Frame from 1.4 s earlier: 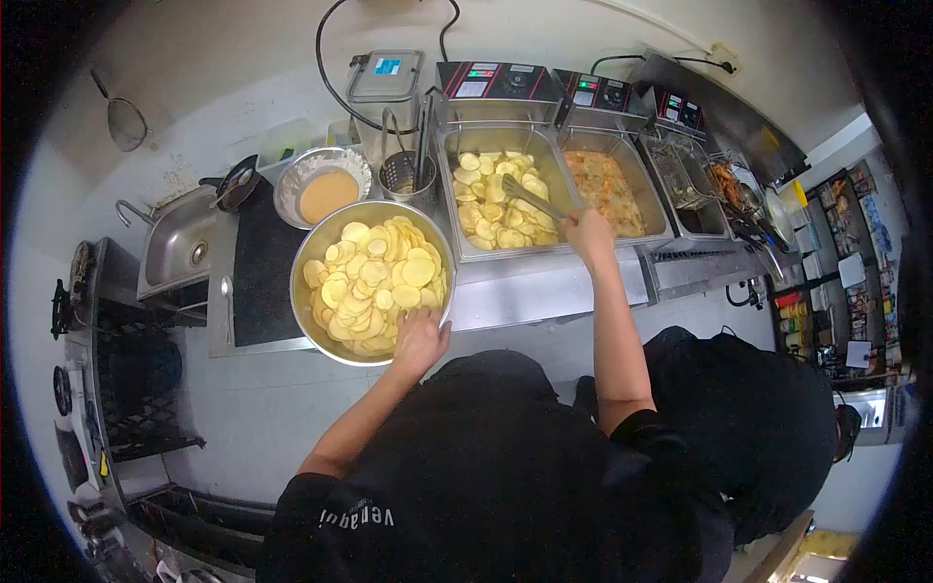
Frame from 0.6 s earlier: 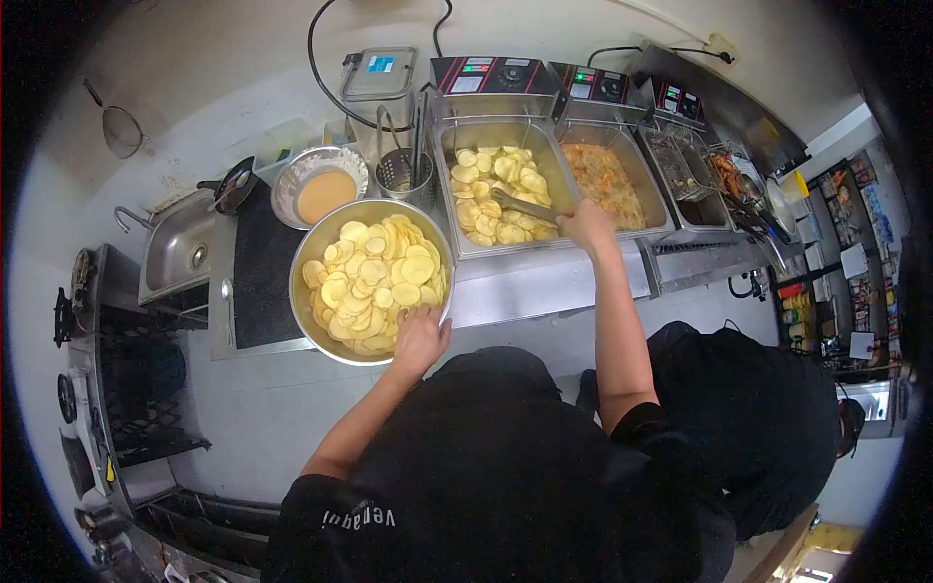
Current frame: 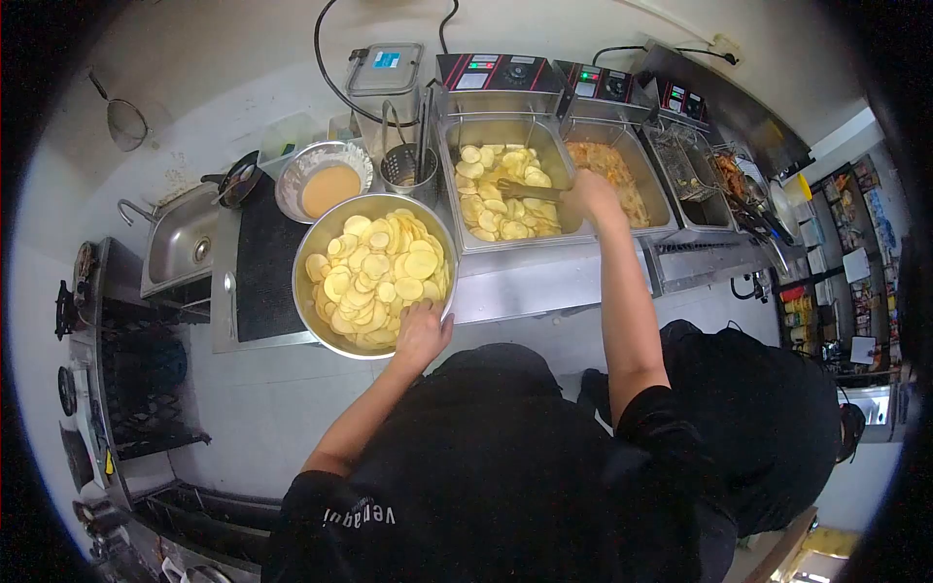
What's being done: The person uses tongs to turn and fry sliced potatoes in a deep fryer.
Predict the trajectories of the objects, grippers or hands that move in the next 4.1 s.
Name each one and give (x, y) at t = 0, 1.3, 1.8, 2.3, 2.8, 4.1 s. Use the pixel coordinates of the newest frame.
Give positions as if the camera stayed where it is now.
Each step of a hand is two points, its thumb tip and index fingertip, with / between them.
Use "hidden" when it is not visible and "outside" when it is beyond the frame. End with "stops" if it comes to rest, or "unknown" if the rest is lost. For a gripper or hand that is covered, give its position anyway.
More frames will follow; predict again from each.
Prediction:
metal tongs: (536, 192) (538, 184) (524, 180) (523, 176) (530, 174) (590, 236)
right hand: (565, 195)/(576, 191) (564, 219)/(564, 219) (559, 206)/(558, 207) (558, 206)/(558, 203) (557, 193)/(555, 194) (624, 262)/(623, 246)

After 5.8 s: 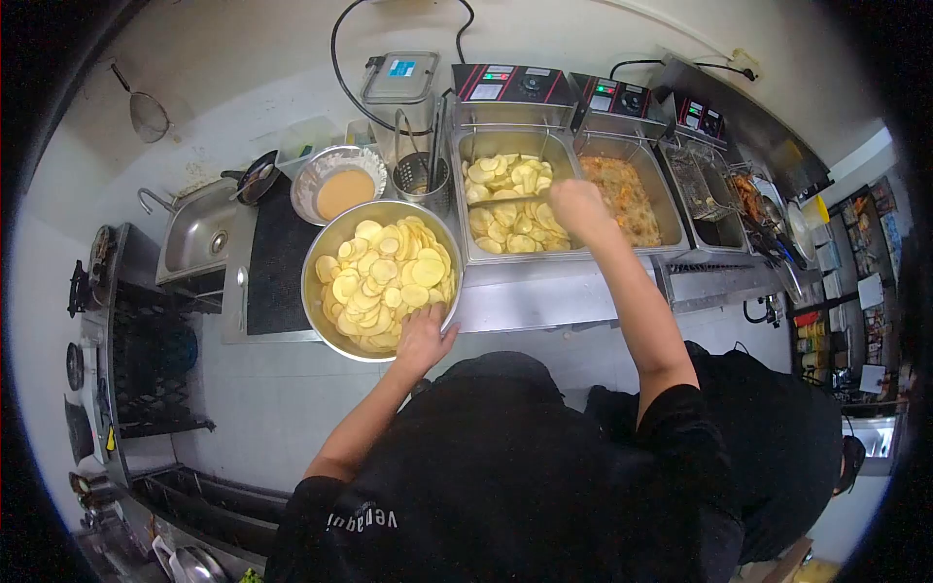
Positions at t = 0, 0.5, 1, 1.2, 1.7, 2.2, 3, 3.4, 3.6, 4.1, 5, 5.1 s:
metal tongs: (516, 201) (549, 209) (558, 233) (527, 226) (550, 222) (575, 216) (532, 190) (557, 203) (557, 207) (558, 216) (734, 200) (675, 186)
left hand: (455, 327)/(440, 312) (550, 527)/(576, 534) outside (546, 570)/(567, 570) (450, 337)/(434, 310) (454, 324)/(435, 312) stops
right hand: (559, 202)/(558, 203) (592, 228)/(589, 210) (591, 262)/(598, 251) (560, 246)/(562, 249) (581, 234)/(586, 237) (609, 234)/(609, 236) (566, 218)/(566, 218) (595, 231)/(593, 230) (595, 237)/(593, 238) (592, 242)/(589, 242) (733, 211)/(742, 214) (694, 215)/(699, 207)

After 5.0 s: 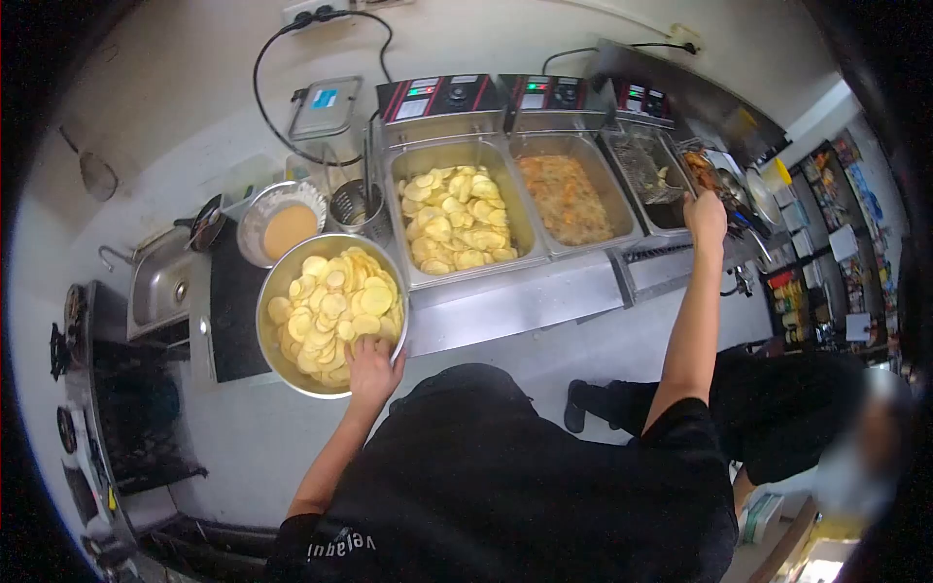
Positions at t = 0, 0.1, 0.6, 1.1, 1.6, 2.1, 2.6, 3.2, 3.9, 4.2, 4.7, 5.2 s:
metal tongs: (682, 181) (616, 176) (504, 229) (511, 213) (526, 243) (630, 210) (600, 205) (586, 189) (617, 219) (616, 220) (610, 210) (603, 201)
right hand: (682, 193)/(693, 194) (639, 204)/(645, 194) (530, 249)/(540, 249) (537, 242)/(540, 243) (559, 266)/(566, 267) (649, 235)/(656, 244) (618, 223)/(625, 231) (608, 214)/(611, 215) (640, 232)/(638, 243) (635, 241)/(638, 249) (632, 225)/(640, 226) (616, 212)/(623, 213)

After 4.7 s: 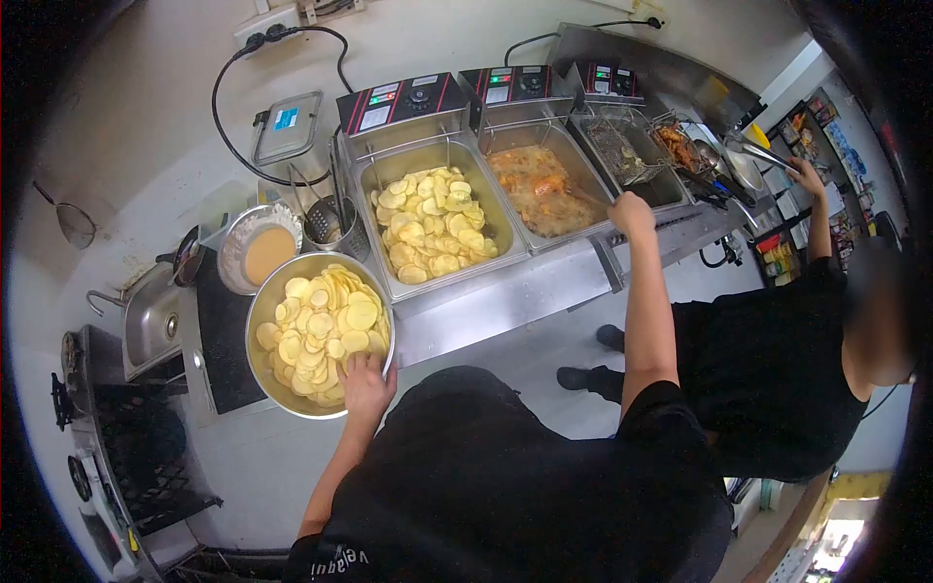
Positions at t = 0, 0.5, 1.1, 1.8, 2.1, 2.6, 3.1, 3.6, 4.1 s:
metal tongs: (588, 197) (579, 188) (570, 170) (557, 157) (575, 180) (575, 209) (470, 233) (483, 245) (483, 244)
right hand: (612, 209)/(620, 209) (594, 197)/(601, 198) (593, 192)/(602, 191) (576, 174)/(581, 173) (594, 199)/(596, 202) (592, 241)/(600, 239) (504, 277)/(510, 259) (517, 288)/(522, 266) (517, 283)/(521, 258)

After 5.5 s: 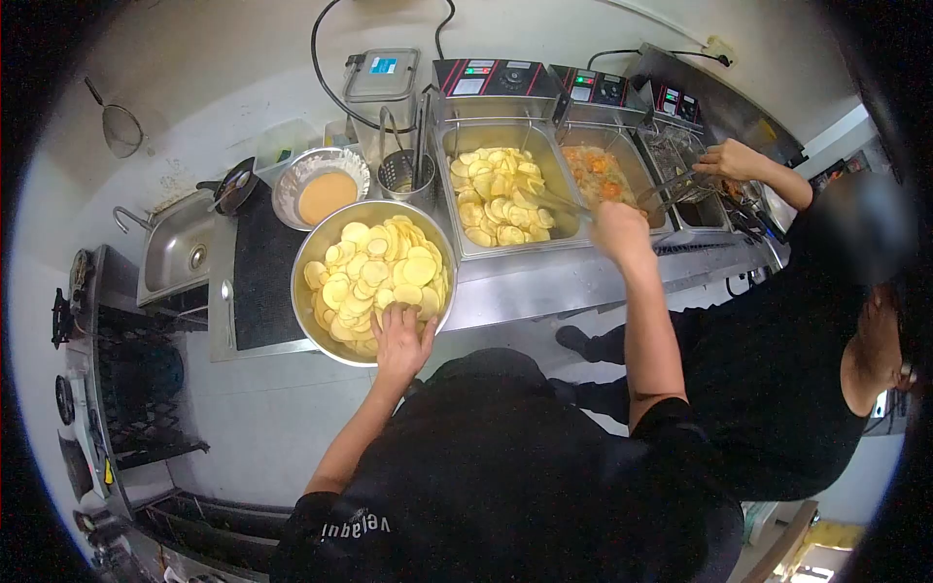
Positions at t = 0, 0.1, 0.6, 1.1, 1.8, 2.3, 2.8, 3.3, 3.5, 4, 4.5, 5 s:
metal tongs: (561, 204) (558, 229) (560, 205) (552, 181) (540, 195) (539, 186) (540, 215) (555, 212) (539, 213) (563, 199) (545, 179) (555, 209)
left hand: (433, 323)/(415, 312) (433, 323)/(416, 311) (432, 323)/(416, 312) (431, 324)/(414, 313) (396, 328)/(382, 315) stops
right hand: (597, 224)/(597, 225) (599, 235)/(599, 235) (594, 213)/(594, 212) (587, 192)/(586, 193) (575, 205)/(579, 206) (573, 210)/(576, 212) (566, 229)/(571, 230) (591, 226)/(594, 224) (565, 221)/(569, 223) (596, 204)/(599, 206) (578, 197)/(581, 200) (588, 216)/(593, 219)

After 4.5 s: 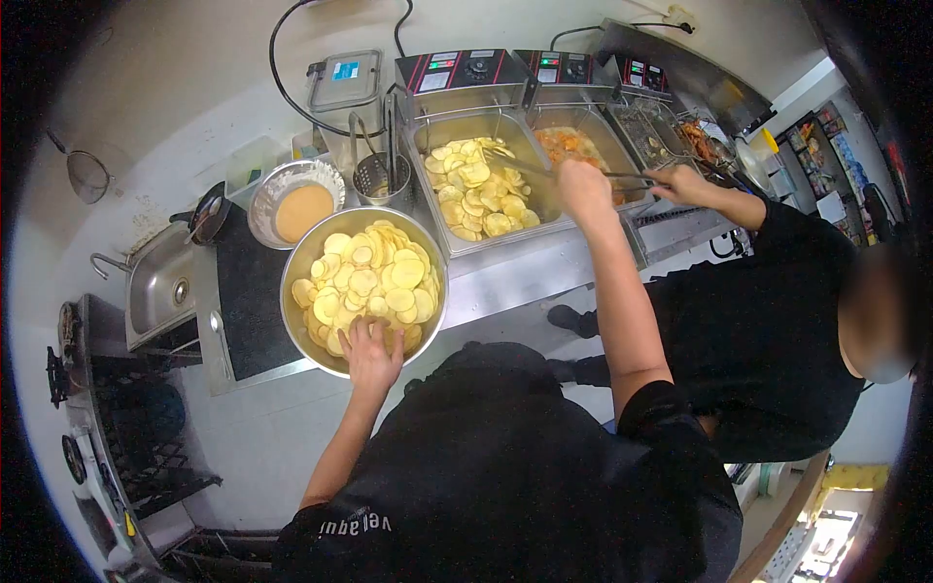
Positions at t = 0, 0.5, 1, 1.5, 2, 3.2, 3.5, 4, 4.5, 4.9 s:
metal tongs: (525, 166) (538, 195) (524, 199) (513, 151) (515, 190) (543, 188) (530, 210) (509, 205) (504, 204) (472, 166)
left hand: (399, 334)/(384, 325) (398, 333)/(384, 325) (398, 334)/(382, 325) (399, 333)/(380, 325) (397, 333)/(379, 327) (398, 335)/(380, 326) (395, 335)/(378, 325) (660, 555)/(669, 545) (667, 529)/(697, 487) (616, 445)/(635, 386)
right hand: (561, 181)/(562, 183) (572, 198)/(577, 200) (567, 208)/(566, 209) (547, 163)/(547, 161) (544, 199)/(549, 200) (572, 203)/(583, 208) (561, 223)/(569, 215) (543, 203)/(546, 188) (560, 211)/(557, 198) (511, 177)/(515, 167)

